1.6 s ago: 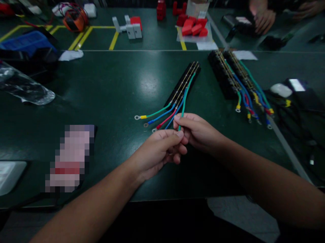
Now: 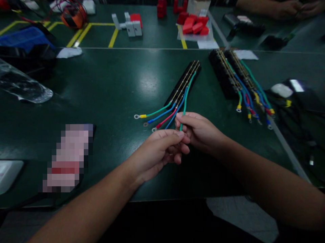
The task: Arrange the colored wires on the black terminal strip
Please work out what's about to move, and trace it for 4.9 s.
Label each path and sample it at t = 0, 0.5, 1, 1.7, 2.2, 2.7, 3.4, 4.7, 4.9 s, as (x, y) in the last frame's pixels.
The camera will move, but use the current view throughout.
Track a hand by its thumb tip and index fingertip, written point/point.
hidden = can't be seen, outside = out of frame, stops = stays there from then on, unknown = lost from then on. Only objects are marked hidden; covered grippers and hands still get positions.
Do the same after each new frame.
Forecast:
left hand: (185, 134)/(189, 142) (185, 133)/(188, 141) (186, 134)/(188, 142) (188, 134)/(185, 143) (188, 133)/(182, 145) (187, 133)/(184, 144) (187, 135)/(187, 143) (186, 132)/(182, 143) (190, 135)/(180, 144)

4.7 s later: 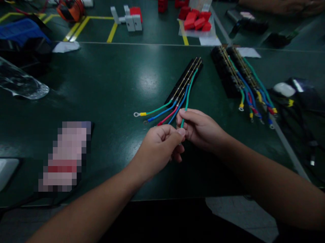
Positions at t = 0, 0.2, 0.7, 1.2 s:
left hand: (187, 130)/(183, 142) (192, 134)/(181, 143) (185, 137)/(177, 145) (179, 137)/(172, 142)

